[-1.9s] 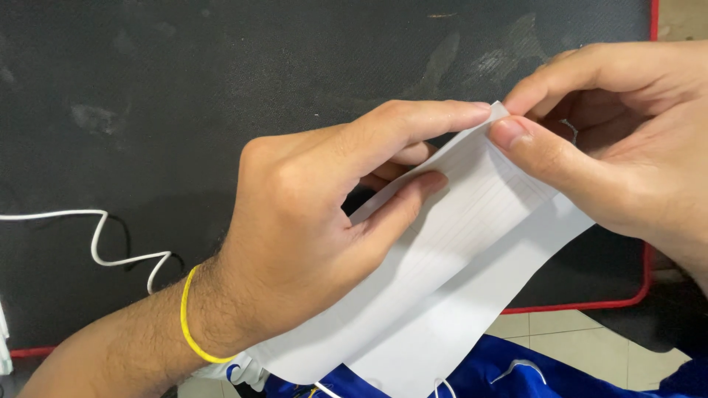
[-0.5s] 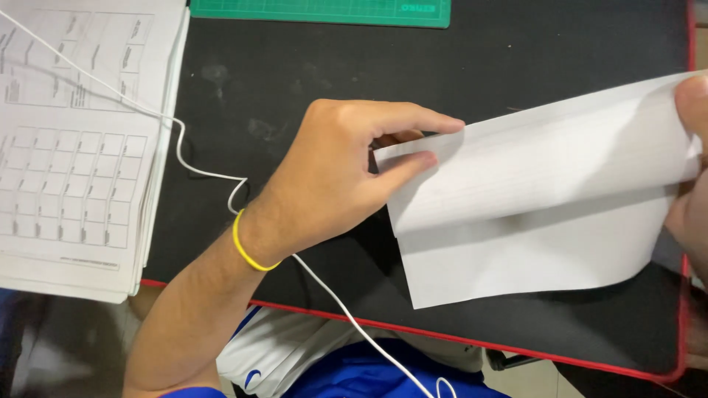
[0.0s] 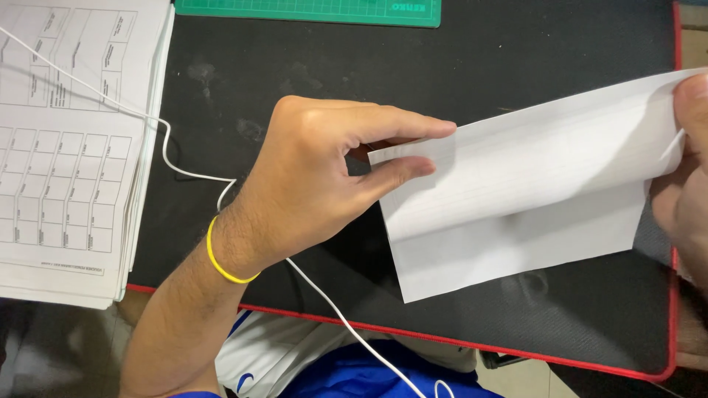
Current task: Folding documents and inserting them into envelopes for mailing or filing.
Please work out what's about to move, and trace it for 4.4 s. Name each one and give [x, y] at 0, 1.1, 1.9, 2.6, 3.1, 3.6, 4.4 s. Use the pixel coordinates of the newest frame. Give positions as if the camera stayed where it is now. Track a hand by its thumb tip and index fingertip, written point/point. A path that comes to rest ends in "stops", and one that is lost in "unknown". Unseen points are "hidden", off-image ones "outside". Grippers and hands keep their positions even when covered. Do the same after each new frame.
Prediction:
white printed paper form: [525, 197] [467, 200] [449, 212] [445, 208] [426, 171] [443, 205] [437, 192]
left hand: [434, 166]/[446, 131] [386, 140]/[400, 129] [390, 160]/[374, 161] [406, 220]/[394, 152] [395, 159]/[382, 139] [399, 201]/[398, 156] [380, 211]/[384, 191]
right hand: [683, 85]/[663, 85] [605, 104]/[614, 110] [549, 137]/[519, 138] [523, 187]/[515, 150] unknown

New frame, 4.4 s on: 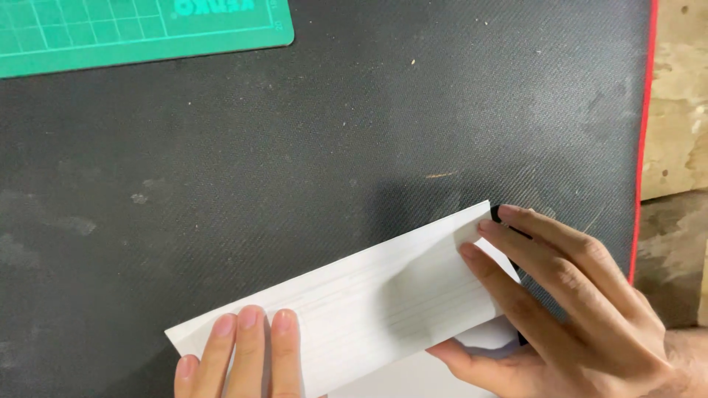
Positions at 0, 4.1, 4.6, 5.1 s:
white printed paper form: [360, 337] [356, 323] [356, 321] [350, 322]
right hand: [426, 339]/[466, 251] [424, 342]/[454, 239] [427, 328]/[461, 238] [419, 332]/[453, 239]

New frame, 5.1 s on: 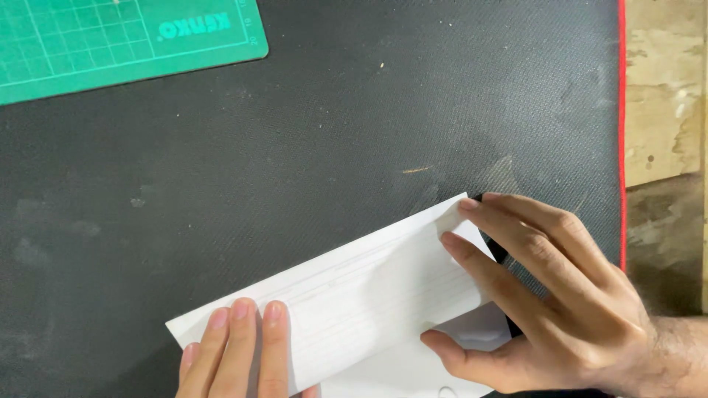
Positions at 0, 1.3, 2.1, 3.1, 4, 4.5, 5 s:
white printed paper form: [356, 326] [370, 364] [368, 337] [368, 314] [386, 363] [394, 358] [384, 316]
left hand: [308, 396]/[276, 312] [268, 370]/[272, 331] [268, 377]/[266, 337] [304, 330]/[251, 322] [260, 392]/[301, 312] [258, 396]/[284, 323] outside/[303, 326]
right hand: [424, 334]/[456, 242] [315, 343]/[492, 314] [470, 298]/[482, 224] [485, 252]/[529, 224] [308, 367]/[482, 340] [343, 363]/[456, 328] [495, 260]/[519, 219]

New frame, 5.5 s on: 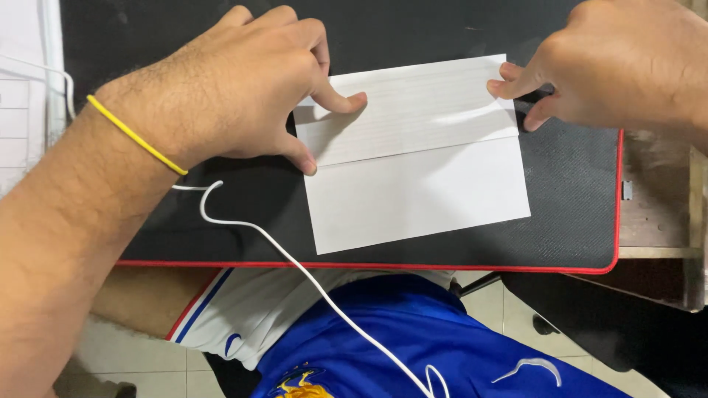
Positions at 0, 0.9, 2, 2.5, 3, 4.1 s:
white printed paper form: [412, 153] [448, 23] [404, 153] [412, 162] [401, 176] [406, 176]
right hand: [541, 103]/[498, 86] outside [463, 90]/[465, 47] [572, 148]/[530, 74] [475, 157]/[470, 151] [491, 197]/[467, 172]

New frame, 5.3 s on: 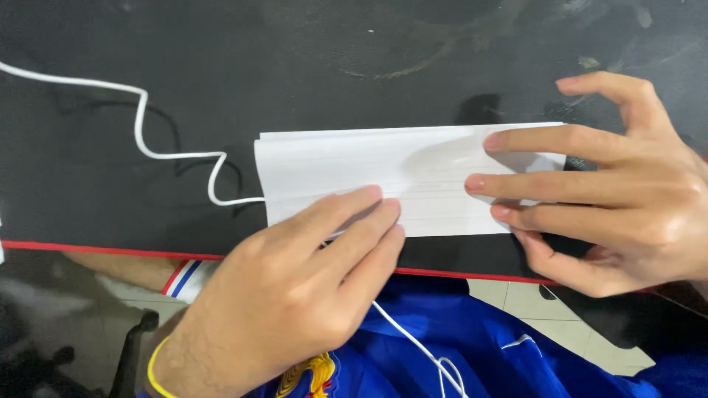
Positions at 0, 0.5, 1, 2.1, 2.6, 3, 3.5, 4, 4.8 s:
white printed paper form: [409, 182] [396, 182] [403, 178] [401, 187] [411, 186] [416, 188] [410, 191] [414, 191] [401, 194]
left hand: [381, 225]/[388, 229] [266, 230]/[271, 226] [255, 236]/[261, 241] [285, 261]/[298, 243] [308, 217]/[332, 216] [310, 226]/[329, 222] [310, 228]/[330, 216] [317, 224]/[324, 219] [328, 217]/[339, 194]
right hand: [513, 217]/[508, 220] [505, 228]/[503, 217] [521, 231]/[516, 214] [520, 233]/[479, 217] [521, 213]/[502, 214] [527, 227]/[512, 222] [519, 235]/[514, 225] [512, 225]/[486, 218] [488, 184]/[370, 159]

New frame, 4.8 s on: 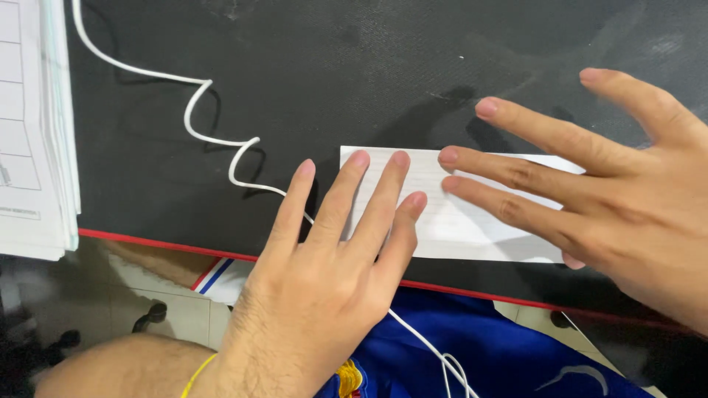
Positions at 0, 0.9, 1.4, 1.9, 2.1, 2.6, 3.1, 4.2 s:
white printed paper form: [470, 208] [460, 216] [470, 208] [469, 207] [468, 210] [480, 211] [465, 211] [492, 218]
left hand: [400, 224]/[411, 203] [320, 206]/[410, 187] [327, 225]/[420, 190] [342, 227]/[423, 188] [341, 219]/[424, 188] [335, 236]/[421, 192] [345, 241]/[421, 196] [395, 240]/[393, 164]
right hand: [549, 206]/[444, 171] [580, 231]/[430, 171] [568, 208]/[483, 165] [578, 255]/[582, 172] [578, 258]/[610, 166] [550, 289]/[611, 189] [480, 233]/[490, 158] [540, 217]/[544, 167]

